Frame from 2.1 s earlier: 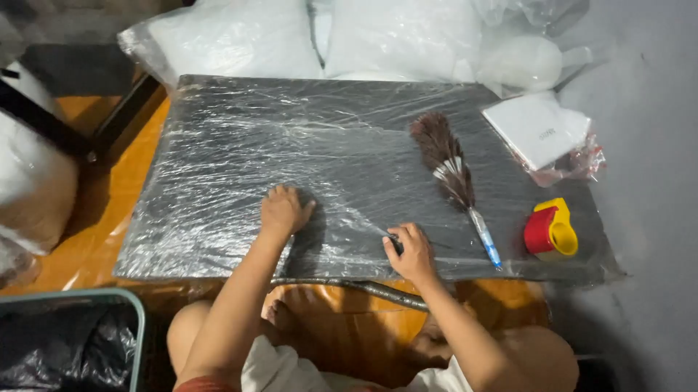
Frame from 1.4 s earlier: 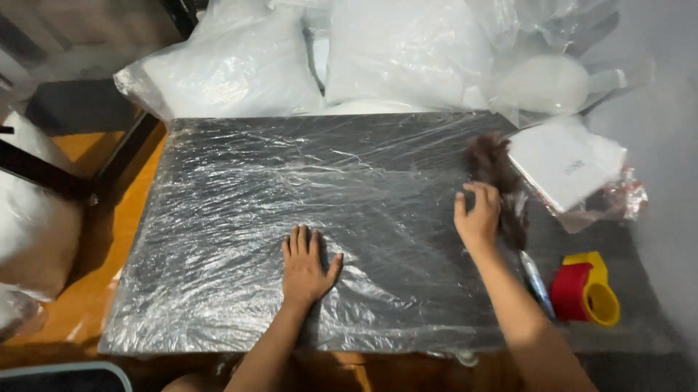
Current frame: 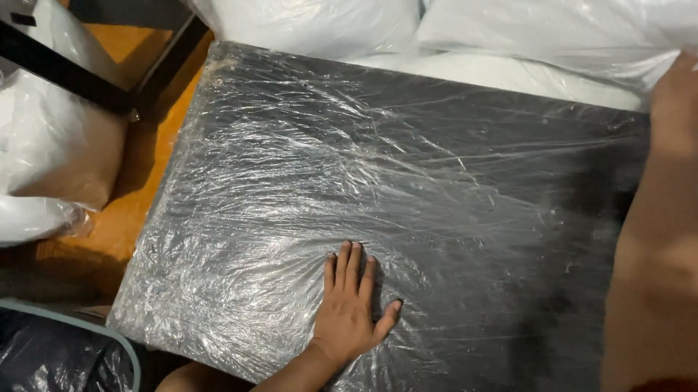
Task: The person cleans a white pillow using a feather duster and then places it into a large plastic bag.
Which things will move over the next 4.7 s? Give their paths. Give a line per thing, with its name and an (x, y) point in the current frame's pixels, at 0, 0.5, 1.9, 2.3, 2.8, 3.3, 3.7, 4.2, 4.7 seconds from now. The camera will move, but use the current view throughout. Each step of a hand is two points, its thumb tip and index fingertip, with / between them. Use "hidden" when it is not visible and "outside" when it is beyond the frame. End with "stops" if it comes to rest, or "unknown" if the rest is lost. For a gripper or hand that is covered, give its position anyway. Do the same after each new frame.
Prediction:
white pillow in clear plastic bag: (572, 16) (539, 29) outside outside outside (387, 371) outside (406, 295) (405, 280)
brown feather duster with blue handle: hidden hidden (681, 371) (681, 371) (681, 371) (681, 371) (681, 371) (670, 330) (548, 325)
left hand: (399, 304)/(372, 256) (399, 307)/(371, 261) outside outside outside outside outside outside outside

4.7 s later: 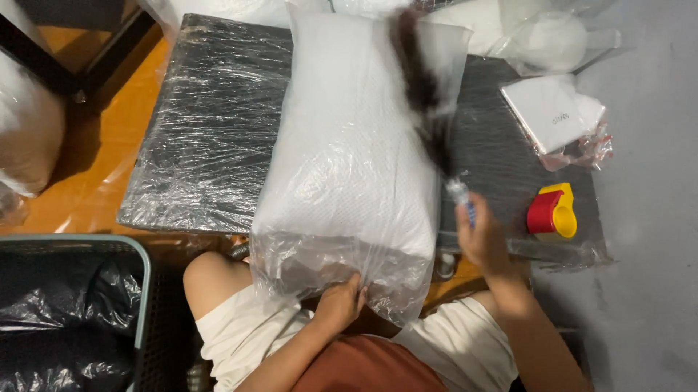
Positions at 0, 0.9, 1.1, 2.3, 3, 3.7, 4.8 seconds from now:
brown feather duster with blue handle: (433, 118) (412, 35) (290, 140) (431, 152) (320, 159) (272, 73) (391, 217)
left hand: (365, 289)/(359, 287) (357, 230)/(299, 201) (355, 232)/(298, 204) (294, 251)/(287, 248) (339, 241)/(290, 208) (378, 238)/(323, 210) (326, 253)/(289, 222)
right hand: (462, 209)/(466, 197) (442, 96)/(454, 71) (380, 123)/(377, 108) (483, 225)/(491, 209) (424, 191)/(427, 161) (351, 76)/(361, 64) (437, 297)/(442, 288)

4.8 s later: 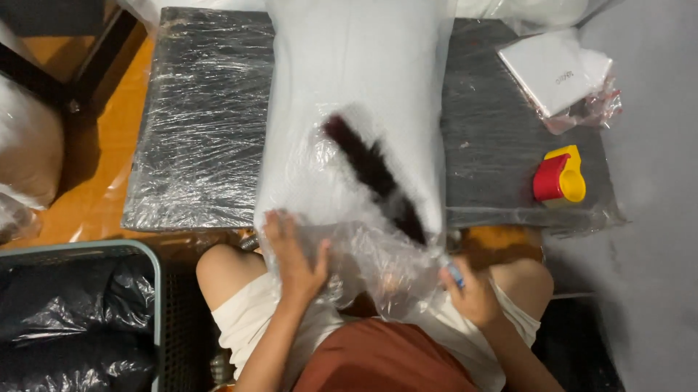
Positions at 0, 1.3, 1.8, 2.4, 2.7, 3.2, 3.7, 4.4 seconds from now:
white pillow in clear plastic bag: (356, 109) (354, 118) (357, 118) (377, 77) (359, 94) (331, 113) (320, 115) (340, 113)
brown feather duster with blue handle: (390, 199) (498, 125) (505, 133) stops
left hand: (326, 242)/(285, 214) (277, 216)/(251, 214) (311, 205)/(270, 209) (346, 181)/(363, 169) (332, 239)/(354, 195) (263, 231)/(253, 224) (289, 240)/(221, 217) (374, 254)/(356, 242)
right hand: (444, 274)/(448, 266) (492, 194)/(522, 181) (405, 217)/(414, 222) (367, 242)/(369, 206) (326, 230)/(321, 188) (295, 318)/(277, 277) (383, 243)/(444, 196) (389, 250)/(398, 242)

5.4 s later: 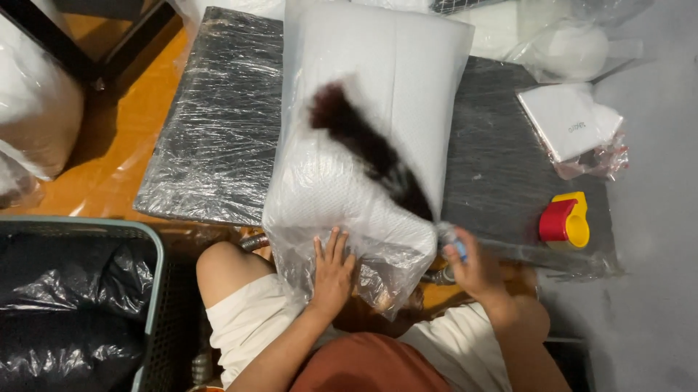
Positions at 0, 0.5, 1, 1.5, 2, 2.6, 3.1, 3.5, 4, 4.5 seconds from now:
brown feather duster with blue handle: (390, 174) (339, 157) (270, 98) (346, 36) (366, 251) (454, 146) (418, 112) (459, 10) (293, 79) (379, 87)
left hand: (353, 265)/(352, 261) (354, 263)/(354, 262) (341, 268)/(358, 252) (341, 267)/(356, 250) (364, 323)/(359, 305) (374, 195)/(334, 151) (378, 204)/(337, 161) (381, 203)/(336, 165) (379, 204)/(335, 164) (334, 232)/(293, 206)
right hand: (445, 250)/(454, 233) (426, 197)/(424, 179) (358, 108)/(357, 83) (411, 69)/(421, 58) (459, 278)/(466, 265) (473, 241)/(472, 233) (457, 185)/(461, 166) (502, 77)/(503, 66) (366, 92)/(364, 83) (449, 161)/(450, 143)

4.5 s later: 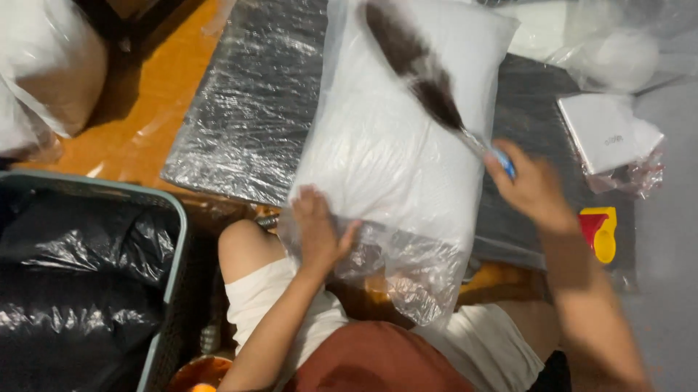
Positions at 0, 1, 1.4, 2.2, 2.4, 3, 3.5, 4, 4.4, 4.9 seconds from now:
white pillow in clear plastic bag: (398, 120) (401, 116) (398, 119) (401, 119) (401, 119) (401, 119) (401, 119) (404, 117) (406, 119) (428, 133)
brown feather duster with blue handle: (425, 78) (387, 191) (468, 98) (363, 68) outside (504, 158) (386, 284) (537, 171) (543, 171) (543, 171)
left hand: (360, 222)/(323, 191) (312, 221)/(305, 216) (310, 222)/(291, 218) (401, 227)/(362, 189) (399, 225)/(360, 190) (386, 231)/(358, 184) (278, 195)/(279, 190) (314, 197)/(289, 190) (337, 185)/(306, 186) (366, 193)/(344, 192)
right hand: (489, 163)/(491, 145) (470, 237)/(475, 227) (496, 195)/(511, 181) (440, 82)/(463, 75) (498, 37)/(513, 33) (517, 243)/(516, 242) (463, 302)/(467, 288) (535, 244)/(541, 244) (460, 234)/(485, 212) (475, 240)/(487, 226)

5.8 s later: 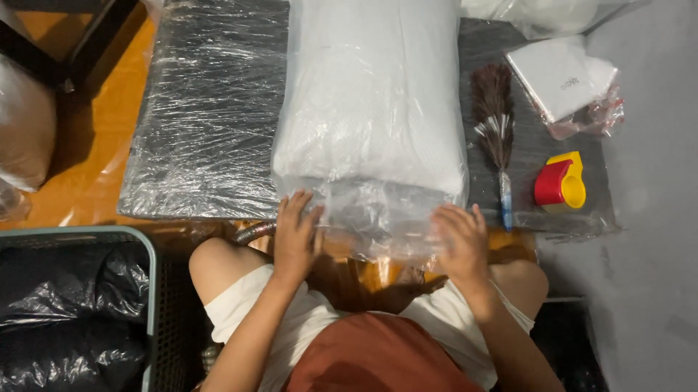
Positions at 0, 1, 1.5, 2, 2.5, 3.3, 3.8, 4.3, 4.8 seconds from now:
brown feather duster with blue handle: (496, 131) (496, 131) (496, 131) (496, 131) (496, 129) (421, 151) (464, 95) (328, 141) (298, 151)
left hand: (322, 225)/(322, 208) (312, 210)/(258, 200) (340, 215)/(328, 216) (330, 223)/(322, 221) (326, 222)/(320, 222) (327, 223)/(320, 220) (328, 223)/(319, 219) (327, 223)/(323, 222) (327, 224)/(325, 227)
right hand: (440, 236)/(431, 220) (448, 217)/(476, 207) (392, 215)/(397, 218) (420, 228)/(420, 224) (496, 205)/(515, 196) (471, 214)/(482, 208) (489, 168)/(494, 175) (404, 198)/(401, 184) (385, 150)/(373, 139)

